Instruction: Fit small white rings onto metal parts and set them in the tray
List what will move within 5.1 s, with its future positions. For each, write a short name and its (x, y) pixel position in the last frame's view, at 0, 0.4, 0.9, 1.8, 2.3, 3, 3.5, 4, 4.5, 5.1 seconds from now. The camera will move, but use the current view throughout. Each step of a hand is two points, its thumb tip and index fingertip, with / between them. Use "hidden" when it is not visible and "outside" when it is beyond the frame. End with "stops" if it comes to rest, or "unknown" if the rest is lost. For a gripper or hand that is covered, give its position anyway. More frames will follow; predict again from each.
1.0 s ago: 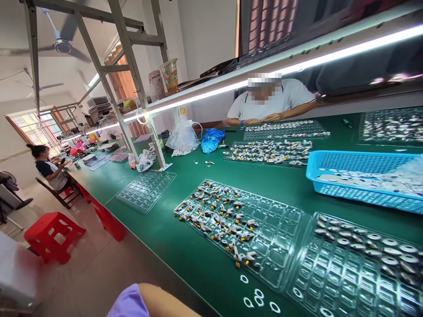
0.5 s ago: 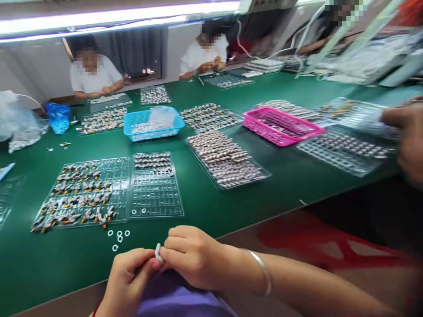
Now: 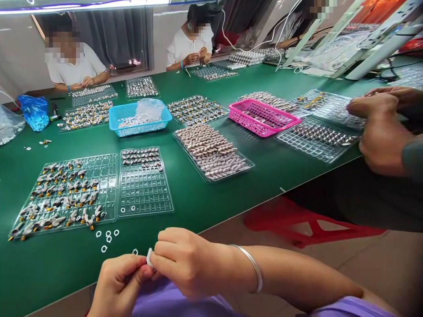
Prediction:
small silver-white earbud part: (150, 258) (153, 262) (157, 269) (158, 264) (157, 262) (157, 262) (156, 266) (157, 275) (161, 283) (153, 256)
left hand: (151, 263)/(149, 289) (153, 269)/(153, 292) (160, 278)/(161, 263) (157, 267)/(164, 283) (158, 268)/(163, 283) (157, 270)/(159, 286) (159, 270)/(160, 292) (162, 268)/(161, 294) (169, 275)/(163, 303) (155, 248)/(154, 271)
right hand: (157, 265)/(166, 271) (159, 275)/(170, 283) (160, 280)/(171, 283) (166, 272)/(154, 258) (166, 265)/(157, 262) (164, 264)/(157, 264) (164, 267)/(154, 268) (158, 272)/(165, 277) (158, 286)/(164, 279) (155, 261)/(154, 252)

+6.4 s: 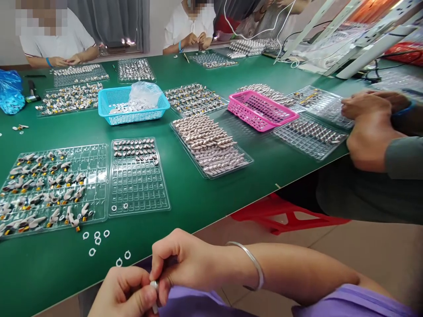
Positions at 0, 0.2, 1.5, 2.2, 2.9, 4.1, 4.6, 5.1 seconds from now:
small silver-white earbud part: (154, 289) (149, 274) (120, 211) (94, 169) (91, 159) stops
silver-white earbud part with yellow tab: hidden hidden hidden hidden (44, 166) (95, 175) (105, 181) (105, 183)
right hand: (150, 298)/(158, 287) (151, 288)/(151, 270) (128, 209)/(122, 205) (117, 179)/(114, 180) (110, 188)/(121, 197) (97, 187)/(99, 179) (102, 187)/(101, 183) (101, 194)/(106, 187)

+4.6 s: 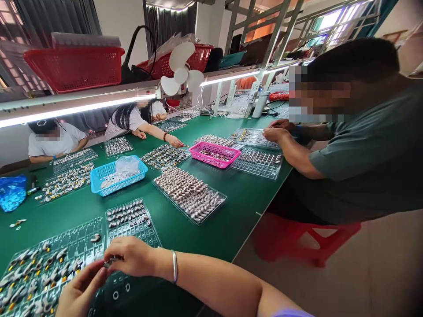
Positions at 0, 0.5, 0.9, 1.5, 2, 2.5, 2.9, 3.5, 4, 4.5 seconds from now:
silver-white earbud part with yellow tab: (109, 262) (110, 265) (112, 269) (108, 269) (106, 270) (107, 268) (106, 270) (106, 271) (107, 273) (107, 277)
left hand: (104, 272)/(106, 262) (108, 273)/(110, 264) (107, 274)/(109, 261) (107, 274)/(108, 268) (103, 275)/(99, 263) (104, 276)/(100, 265) (104, 276)/(100, 263) (103, 276)/(97, 260) (105, 277)/(96, 264) (103, 281)/(95, 267)
right hand: (107, 270)/(106, 265) (106, 281)/(111, 269) (111, 279)/(114, 271) (109, 278)/(111, 278) (111, 274)/(113, 272) (111, 269)/(114, 269) (110, 271)/(113, 271) (109, 272)/(114, 272) (110, 275)/(115, 273) (106, 278)/(113, 278)

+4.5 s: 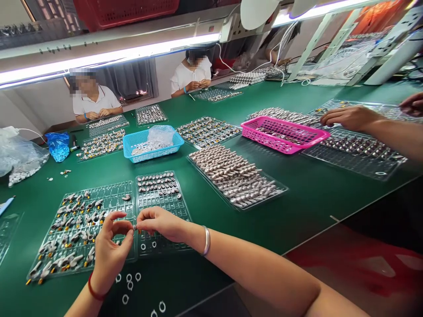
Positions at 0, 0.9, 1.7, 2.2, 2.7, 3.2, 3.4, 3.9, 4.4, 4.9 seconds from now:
silver-white earbud part with yellow tab: (135, 227) (135, 226) (136, 230) (135, 231) (141, 227) (172, 223) (170, 212) (166, 218) (176, 222) (168, 228)
clear plastic tray of round caps: (163, 205) (163, 205) (163, 205) (163, 205) (162, 206) (168, 207) (172, 207) (165, 202) (168, 214) (173, 212)
left hand: (132, 230)/(125, 217) (135, 228)/(136, 231) (137, 230)/(137, 236) (136, 230)/(136, 236) (130, 250)/(132, 248) (127, 235)/(130, 233) (126, 234)/(129, 233) (121, 231)/(126, 232) (125, 224)/(128, 227) (156, 185)/(153, 179)
right hand: (135, 229)/(140, 229) (136, 227)/(141, 227) (135, 232)/(141, 232) (135, 233)/(140, 234) (143, 228)/(145, 229) (174, 222)/(175, 225) (170, 214)/(169, 217) (169, 218)/(163, 216) (179, 222)/(176, 225) (168, 230)/(167, 231)

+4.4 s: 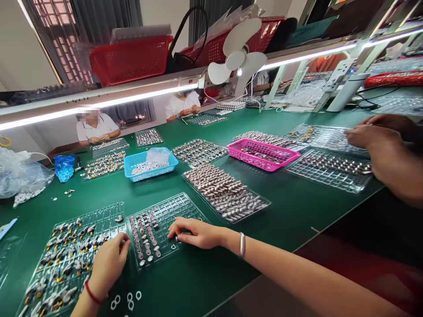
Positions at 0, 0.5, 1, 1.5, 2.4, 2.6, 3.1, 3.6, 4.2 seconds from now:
silver-white earbud part with yellow tab: (176, 238) (169, 244) (171, 274) (161, 305) (174, 295) stops
small round silver cap: hidden (153, 207) (153, 234) (153, 288) (158, 300) (159, 302) (162, 303) (162, 304) (164, 311)
left hand: (128, 240)/(131, 243) (157, 202)/(154, 197) (164, 258)/(168, 257) (159, 297)/(148, 285) (159, 306)/(156, 292) (162, 310)/(159, 295) (164, 313)/(164, 297) (163, 313)/(165, 296) outside/(166, 298)
right hand: (179, 238)/(176, 240) (169, 246)/(168, 246) (179, 280)/(178, 283) (168, 311)/(160, 310) (171, 295)/(173, 302) (168, 297)/(172, 301) (169, 303)/(169, 305) (168, 304)/(169, 308) (164, 308)/(166, 306)

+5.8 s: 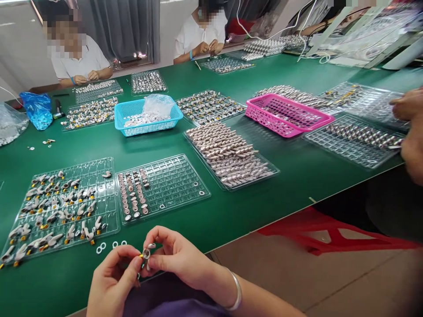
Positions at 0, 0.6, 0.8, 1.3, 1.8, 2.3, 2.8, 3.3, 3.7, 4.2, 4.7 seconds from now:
silver-white earbud part with yellow tab: (146, 254) (145, 257) (145, 258) (146, 263) (147, 268) (150, 266) (148, 267) (148, 261) (147, 265) (148, 269) (149, 271)
small round silver cap: (151, 247) (147, 249) (149, 253) (148, 262) (152, 269) (154, 267) (150, 268) (151, 261) (149, 265) (152, 269) (153, 271)
left hand: (141, 259)/(141, 258) (145, 258)/(141, 260) (147, 256)/(142, 261) (148, 256)/(141, 260) (146, 271)/(149, 269) (146, 272)/(153, 267) (145, 273)/(151, 269) (146, 269)/(151, 260) (146, 268)/(151, 262) (148, 272)/(147, 269) (153, 272)/(153, 299)
right hand: (148, 267)/(149, 249) (146, 274)/(149, 252) (144, 275)/(148, 254) (140, 275)/(142, 265) (152, 258)/(146, 263) (153, 282)/(154, 266) (152, 275)/(150, 274) (156, 267)/(151, 266) (161, 276)/(146, 272) (157, 275)/(149, 274) (157, 276)/(152, 277)

